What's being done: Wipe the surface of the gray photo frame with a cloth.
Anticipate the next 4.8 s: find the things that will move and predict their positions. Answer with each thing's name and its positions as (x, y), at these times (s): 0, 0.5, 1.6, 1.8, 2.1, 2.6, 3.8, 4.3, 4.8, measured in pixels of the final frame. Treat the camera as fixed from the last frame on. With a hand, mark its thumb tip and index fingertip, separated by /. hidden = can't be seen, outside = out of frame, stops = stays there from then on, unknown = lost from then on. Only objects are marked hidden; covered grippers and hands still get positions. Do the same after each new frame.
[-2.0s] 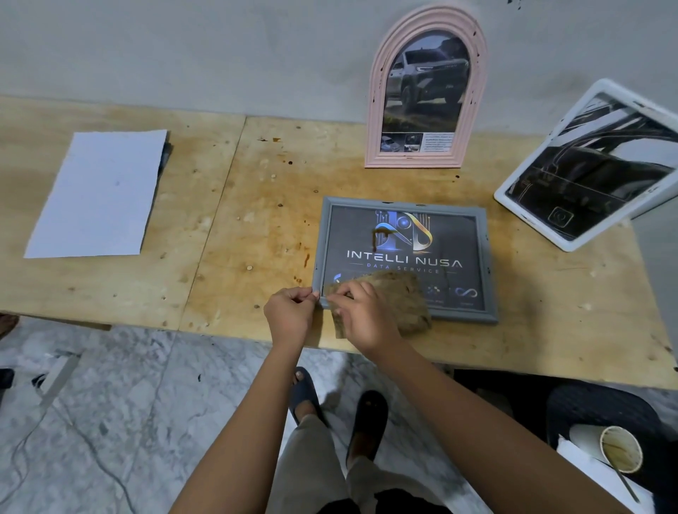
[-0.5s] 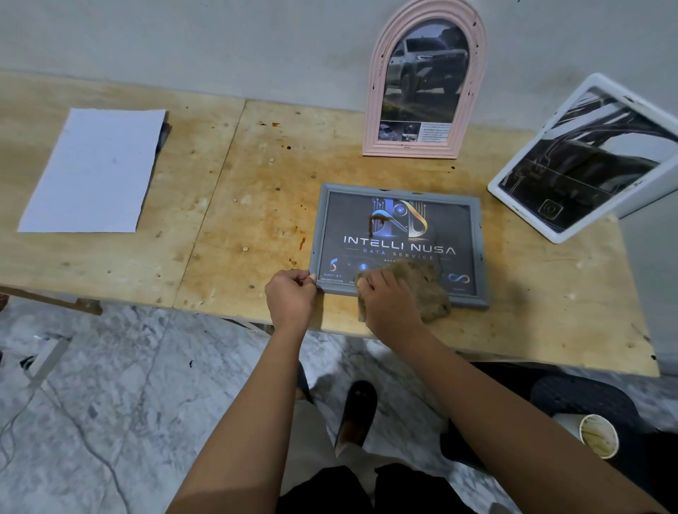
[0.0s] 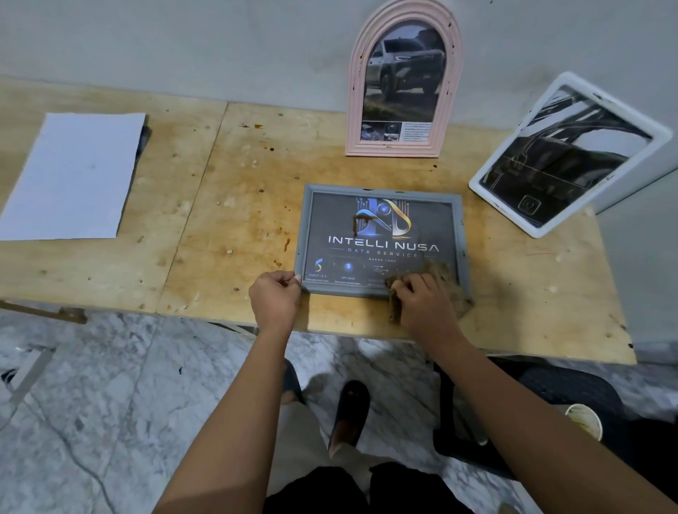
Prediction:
gray photo frame: (381, 242) (381, 243) (380, 240) (379, 239) (380, 241) (381, 238) (387, 256) (380, 270) (379, 274)
brown cloth: (439, 290) (479, 290) (351, 243) (353, 235) (328, 219) (344, 233) (338, 206) (396, 242) (456, 274)
left hand: (296, 274)/(291, 274) (295, 276)/(291, 276) (294, 278)/(298, 275) (294, 277)/(298, 273) (294, 278)/(297, 274) (295, 268)/(299, 269) (302, 236)/(298, 229) (305, 230)/(299, 225) (302, 240)/(296, 234)
right hand: (408, 302)/(402, 295) (474, 300)/(464, 298) (306, 248)/(301, 247) (314, 220)/(306, 221) (329, 191)/(326, 187) (307, 235)/(294, 222) (334, 188)/(331, 178) (394, 216)/(393, 206) (462, 249)/(460, 237)

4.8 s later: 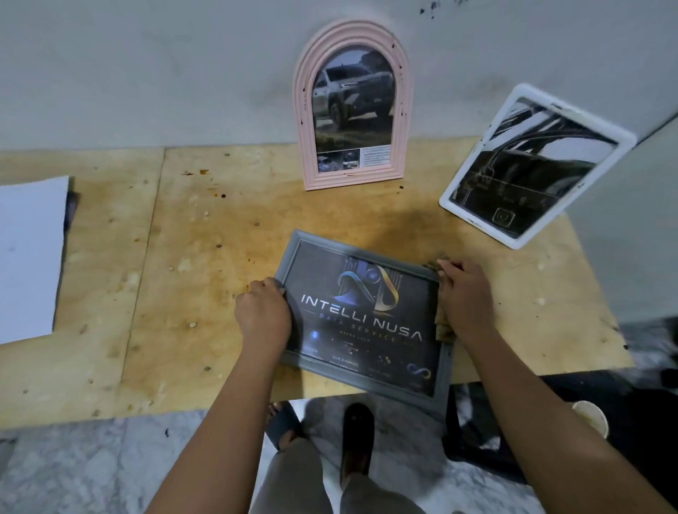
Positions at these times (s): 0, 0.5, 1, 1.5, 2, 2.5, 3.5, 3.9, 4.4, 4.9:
gray photo frame: (363, 318) (364, 316) (363, 302) (357, 303) (359, 308) (367, 300) (373, 302) (378, 299) stops
brown cloth: (443, 302) (452, 292) (445, 269) (445, 317) (448, 331) (458, 320) (428, 329) (428, 275) (354, 272) (333, 304)
left hand: (273, 296)/(266, 289) (273, 294)/(265, 286) (272, 300)/(265, 294) (272, 300)/(265, 294) (285, 294)/(268, 282) (298, 327)/(288, 286) (296, 310)/(286, 277) (291, 305)/(282, 274) stops
right hand: (445, 276)/(440, 262) (457, 281)/(457, 258) (449, 282)/(445, 260) (450, 334)/(447, 312) (461, 363)/(454, 325) (461, 357)/(466, 317) (457, 320)/(453, 295) (416, 292)/(431, 267) (342, 284)/(343, 256) (346, 314)/(316, 304)

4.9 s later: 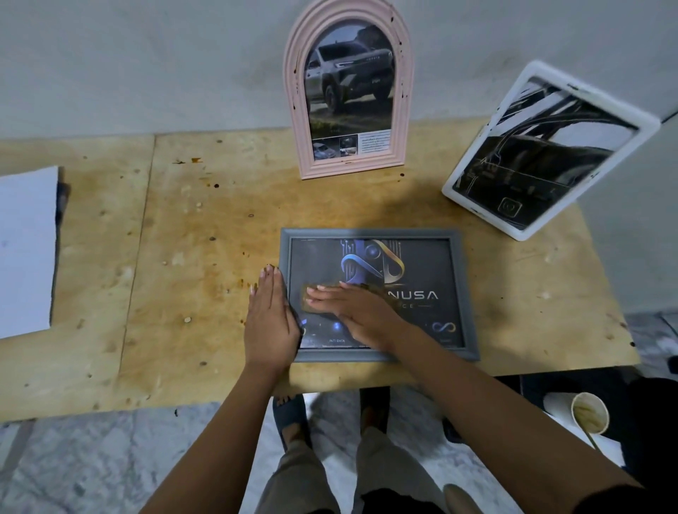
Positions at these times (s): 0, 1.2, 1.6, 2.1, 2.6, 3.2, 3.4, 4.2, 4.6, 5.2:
brown cloth: (328, 299) (351, 353) (321, 359) (290, 350) (292, 343) (290, 352) (290, 354) hidden hidden (426, 359)
right hand: (342, 309)/(311, 298) (333, 336)/(333, 328) (327, 366)/(314, 350) (301, 357)/(288, 340) (297, 349)/(293, 343) (295, 359)/(294, 358) (290, 361)/(294, 361) (329, 370)/(326, 357) (357, 372)/(346, 355) (435, 372)/(423, 357)

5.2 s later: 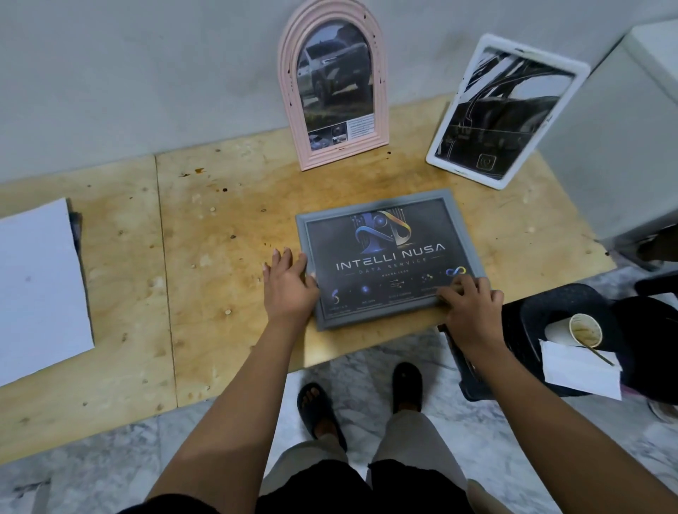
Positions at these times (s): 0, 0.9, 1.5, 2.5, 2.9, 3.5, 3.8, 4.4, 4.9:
gray photo frame: (389, 256) (391, 255) (393, 255) (391, 250) (392, 253) (392, 255) (391, 255) (391, 253) (375, 223)
brown cloth: (449, 299) (514, 262) (484, 277) (323, 261) (326, 278) (490, 242) (478, 276) (477, 277) (469, 256)
left hand: (308, 272)/(300, 250) (306, 269)/(286, 257) (318, 315)/(311, 309) (315, 317)/(309, 308) (315, 318)/(310, 308) (317, 305)/(315, 299) (311, 282)/(306, 273) (310, 276)/(310, 266) (276, 234)/(277, 236)
right hand: (459, 306)/(445, 299) (526, 268)/(512, 252) (495, 250)/(480, 239) (335, 253)/(329, 267) (338, 276)/(334, 287) (512, 198)/(496, 210) (464, 236)/(473, 241) (459, 240)/(470, 244) (449, 211)/(455, 215)

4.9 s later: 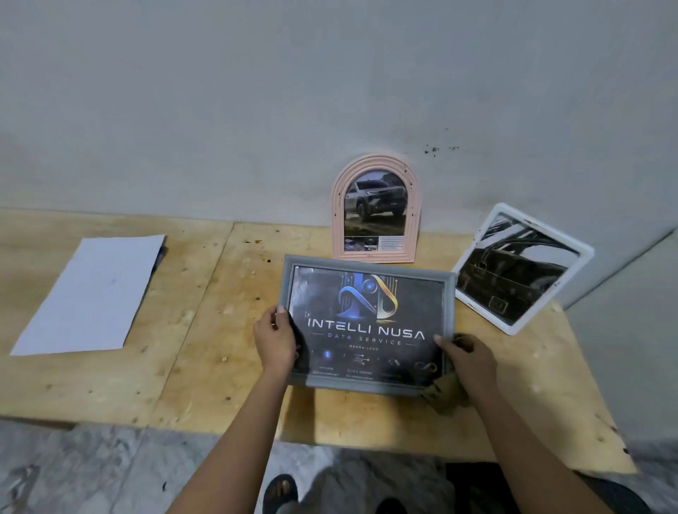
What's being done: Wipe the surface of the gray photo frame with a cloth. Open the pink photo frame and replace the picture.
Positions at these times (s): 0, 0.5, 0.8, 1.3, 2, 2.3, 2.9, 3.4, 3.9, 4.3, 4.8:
gray photo frame: (366, 325) (290, 279) (252, 231) (247, 188) (262, 200) (261, 201) (261, 200) (260, 200) (258, 199) (250, 195) (248, 194)
brown cloth: (448, 388) (366, 322) (312, 275) (291, 243) (295, 247) (293, 248) (292, 248) (291, 249) (287, 247) (315, 242) (405, 293)
left hand: (279, 307)/(283, 309) (187, 272)/(199, 276) (150, 210)/(167, 218) (158, 166)/(169, 171) (185, 188)/(193, 195) (184, 189)/(191, 193) (184, 189)/(190, 192) (184, 190)/(184, 187) (186, 193)/(185, 189) (198, 207)/(194, 202) (315, 232)/(315, 229)
right hand: (437, 337)/(444, 342) (359, 280)/(371, 279) (314, 235)/(328, 233) (301, 202)/(314, 201) (313, 207)/(318, 204) (311, 207)/(322, 204) (309, 210)/(325, 204) (310, 212)/(326, 204) (306, 214)/(322, 199) (315, 225)/(323, 215) (397, 286)/(403, 283)

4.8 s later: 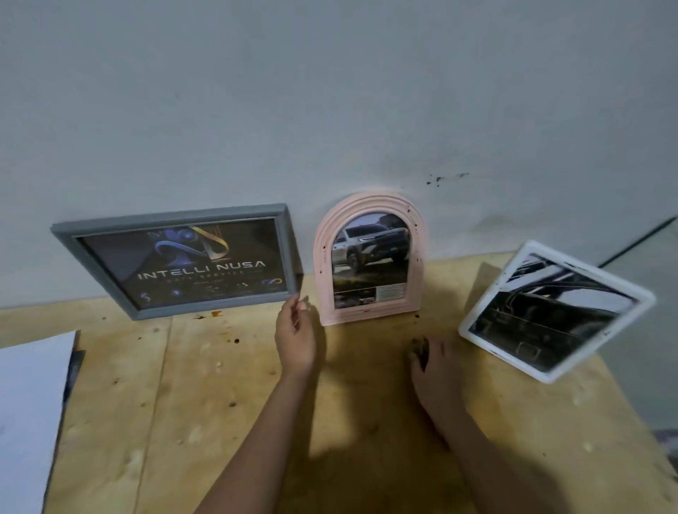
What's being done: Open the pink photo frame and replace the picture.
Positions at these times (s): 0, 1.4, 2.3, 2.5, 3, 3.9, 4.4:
brown cloth: (421, 351) (457, 414) stops
pink arched photo frame: (371, 259) (359, 430) (401, 488) (400, 487) (397, 487) (401, 495) (406, 506)
brown arched backing board: hidden (355, 423) (401, 486) (401, 485) (398, 481) (401, 489) (405, 489)
left hand: (301, 303)/(297, 295) (258, 365)/(293, 375) (332, 428)/(338, 416) (329, 433)/(328, 413) outside outside outside
right hand: (414, 351)/(420, 343) (451, 478)/(441, 464) outside outside outside/(314, 490) outside/(298, 482) (318, 506)/(292, 473)

